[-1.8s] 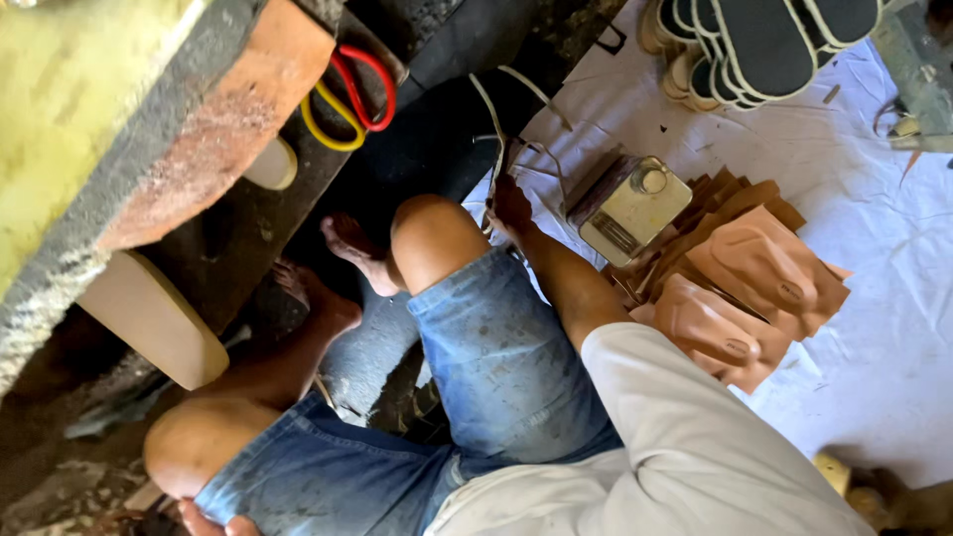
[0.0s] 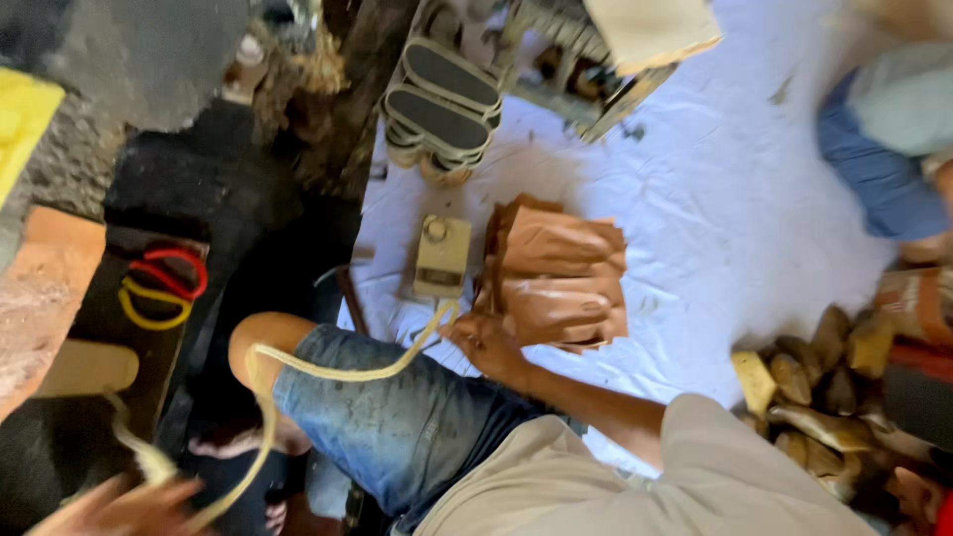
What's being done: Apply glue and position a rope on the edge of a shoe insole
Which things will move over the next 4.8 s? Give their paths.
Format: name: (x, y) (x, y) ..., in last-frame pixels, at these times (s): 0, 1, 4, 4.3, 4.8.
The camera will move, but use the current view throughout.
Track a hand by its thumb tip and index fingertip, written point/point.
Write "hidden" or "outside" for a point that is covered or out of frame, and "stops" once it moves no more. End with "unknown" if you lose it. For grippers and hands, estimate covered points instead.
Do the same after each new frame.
long cream rope: (305, 366) (463, 379) (369, 389) (358, 378) (366, 384)
left hand: (180, 447)/(198, 427) (452, 401)/(456, 396) (380, 505)/(355, 440) (423, 485)/(404, 426) unknown
right hand: (443, 332)/(443, 338) (487, 306)/(493, 300) (273, 425)/(284, 483) (278, 438)/(278, 459) (268, 448)/(278, 461)

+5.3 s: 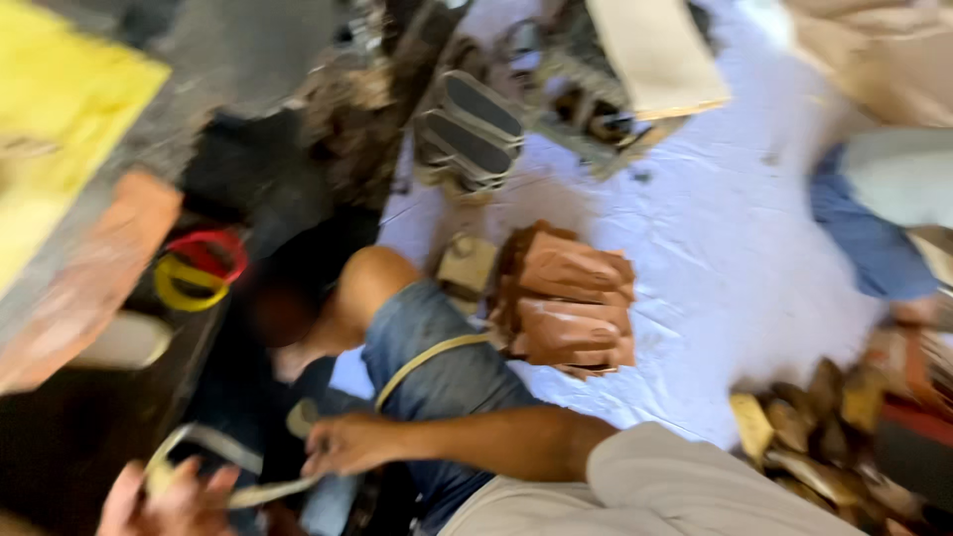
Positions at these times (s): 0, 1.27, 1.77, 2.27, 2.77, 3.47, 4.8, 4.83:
long cream rope: (283, 488) (256, 535) (295, 482) (308, 473) outside outside outside outside
flat dark gray glue spatula: hidden hidden hidden hidden hidden hidden (9, 478) outside
left hand: (183, 475)/(120, 477) outside unknown
right hand: (297, 469)/(308, 456) (310, 513)/(342, 494) (319, 483)/(348, 471) (307, 493)/(300, 461) (271, 467)/(260, 462) outside (51, 466)/(22, 429) (30, 458)/outside

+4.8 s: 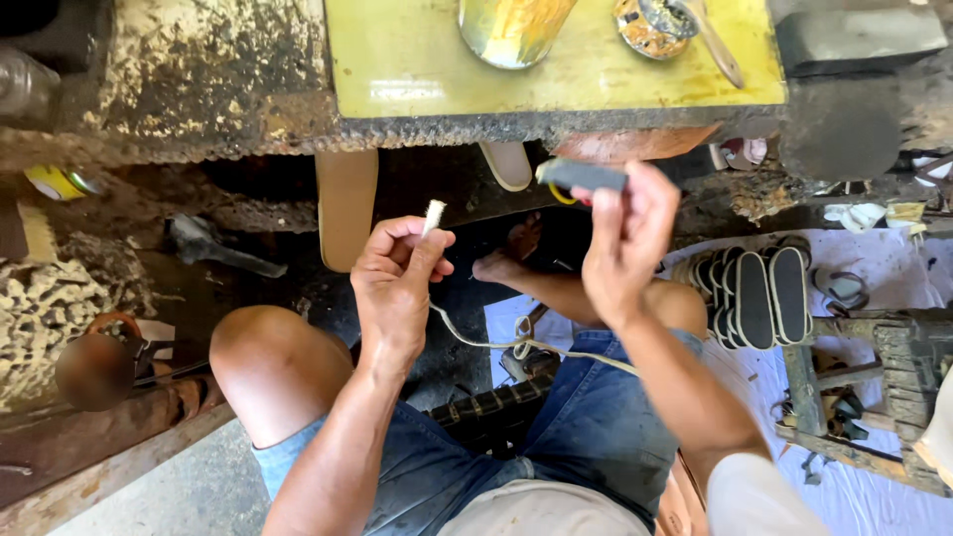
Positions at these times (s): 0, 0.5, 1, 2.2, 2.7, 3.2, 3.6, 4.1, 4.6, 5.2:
long cream rope: (484, 345) (496, 358) (498, 345) (549, 318) (534, 340) (522, 338) (535, 315) (545, 308) stops
flat dark gray glue spatula: (582, 176) outside outside (580, 249) outside outside (595, 243) (582, 246) (586, 262) (574, 255)
left hand: (441, 233)/(432, 228) (441, 240)/(432, 230) (456, 248)/(450, 233) (526, 296)/(526, 279) (517, 294)/(515, 275) (479, 270)/(474, 248) (511, 286)/(518, 266) (530, 290)/(532, 275) (529, 292)/(524, 276) (519, 287)/(524, 273)
right hand: (606, 196)/(635, 166) outside outside (579, 268)/(617, 224) outside outside (600, 257)/(634, 206) (585, 268)/(622, 225) (583, 272)/(623, 228) (575, 264)/(619, 222)

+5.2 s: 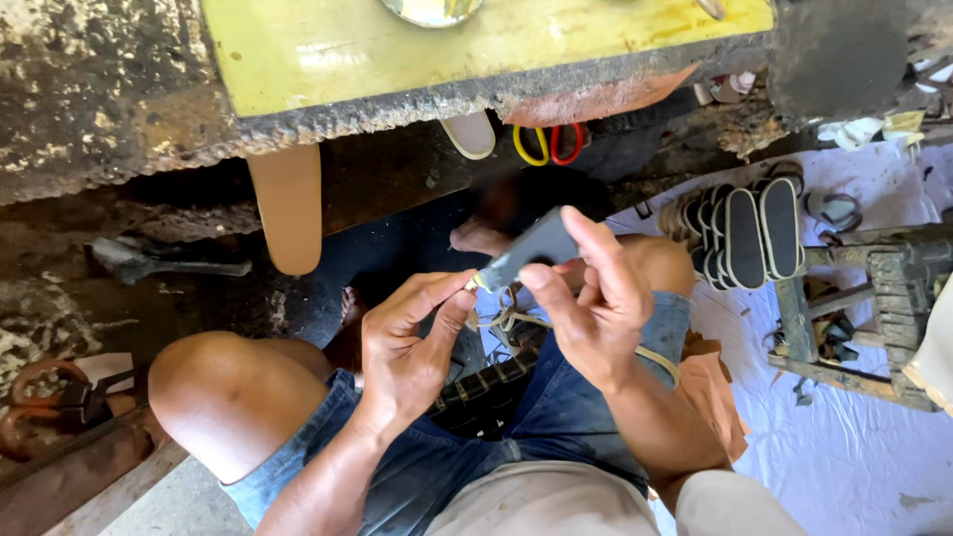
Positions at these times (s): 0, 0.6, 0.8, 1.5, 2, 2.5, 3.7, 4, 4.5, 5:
long cream rope: (509, 316) (512, 316) (515, 317) (520, 315) (523, 315) (531, 318) (532, 323) (530, 323) (540, 320) (552, 314)
flat dark gray glue spatula: (529, 250) (542, 245) (539, 245) (565, 236) (574, 245) (577, 244) (553, 243) (560, 240) (599, 250) (554, 263)
left hand: (470, 295)/(475, 278) (483, 299)/(472, 279) (485, 299)/(475, 281) (475, 292)/(471, 275) (475, 304)/(485, 287) (499, 317)/(492, 296) (493, 314)/(493, 296) (489, 313)/(493, 296) (501, 313)/(490, 291) (504, 311)/(498, 296)
right hand: (531, 260)/(575, 208) (545, 257)/(571, 205) (542, 255)/(562, 205) (569, 250)/(601, 199) (563, 270)/(616, 224) (568, 267)/(617, 226) (546, 260)/(592, 208) (551, 258)/(600, 217) (595, 256)/(628, 216) (548, 266)/(567, 222)

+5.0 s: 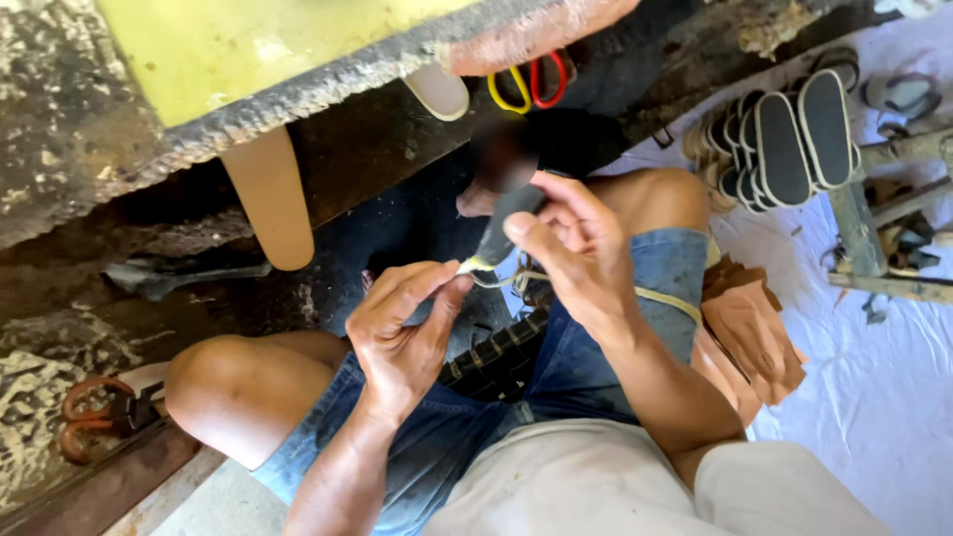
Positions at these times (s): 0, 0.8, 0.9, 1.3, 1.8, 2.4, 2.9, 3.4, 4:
long cream rope: (518, 277) (519, 277) (517, 277) (527, 278) (494, 287) (445, 300) (477, 289) (485, 292) (486, 289)
flat dark gray glue spatula: (508, 223) (514, 217) (517, 211) (529, 213) (574, 180) (446, 155) (330, 132) stops
left hand: (469, 281)/(457, 267) (475, 287)/(463, 265) (478, 285)/(466, 266) (478, 283)/(467, 269) (462, 266)/(453, 248) (411, 260)/(402, 245) (459, 274)/(442, 259) stops
right hand: (512, 226)/(528, 176) (520, 228)/(553, 171) (524, 221)/(549, 170) (526, 227)/(544, 178) (576, 179)/(595, 154) (425, 211)/(431, 172) (532, 234)/(438, 238) (547, 227)/(452, 237) (548, 223)/(451, 238)

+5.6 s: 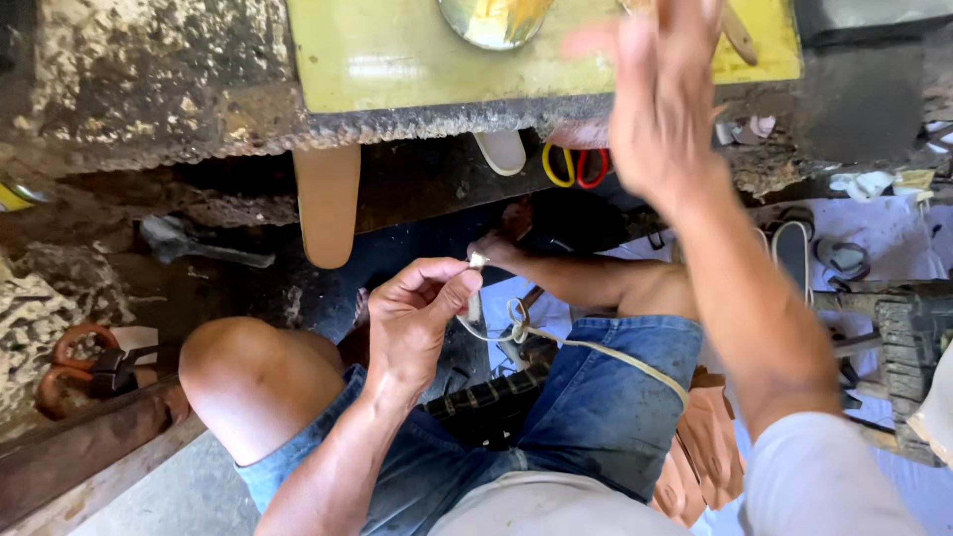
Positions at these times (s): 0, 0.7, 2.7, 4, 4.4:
long cream rope: (517, 331) (548, 314) (501, 353) hidden (571, 376)
left hand: (474, 279)/(468, 271) (509, 297)/(505, 293) (403, 257)/(399, 254) (394, 170)/(364, 184) (401, 369)/(359, 324)
right hand: (652, 34)/(559, 43) (638, 246)/(540, 291) (447, 239)/(451, 193) unknown

